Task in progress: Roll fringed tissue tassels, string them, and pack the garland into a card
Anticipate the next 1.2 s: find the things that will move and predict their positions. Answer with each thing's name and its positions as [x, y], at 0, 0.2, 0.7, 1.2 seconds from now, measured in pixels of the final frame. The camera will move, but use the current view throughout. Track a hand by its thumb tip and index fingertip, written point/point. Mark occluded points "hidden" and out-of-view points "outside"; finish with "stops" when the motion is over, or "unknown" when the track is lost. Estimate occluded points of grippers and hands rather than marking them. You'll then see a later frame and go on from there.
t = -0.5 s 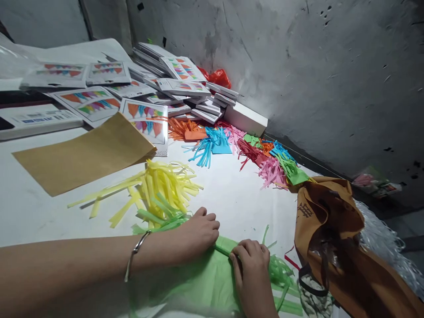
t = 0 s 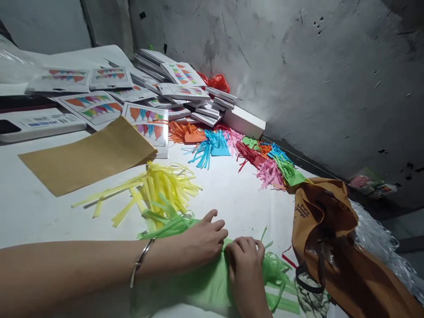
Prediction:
green fringed tissue sheet: [215, 272] [213, 271] [242, 264] hidden
left hand: [219, 242]/[211, 251] [218, 242]/[214, 249] [213, 276]/[232, 255] outside
right hand: [235, 254]/[225, 255] [229, 249]/[222, 254] [367, 282]/[363, 278] unknown

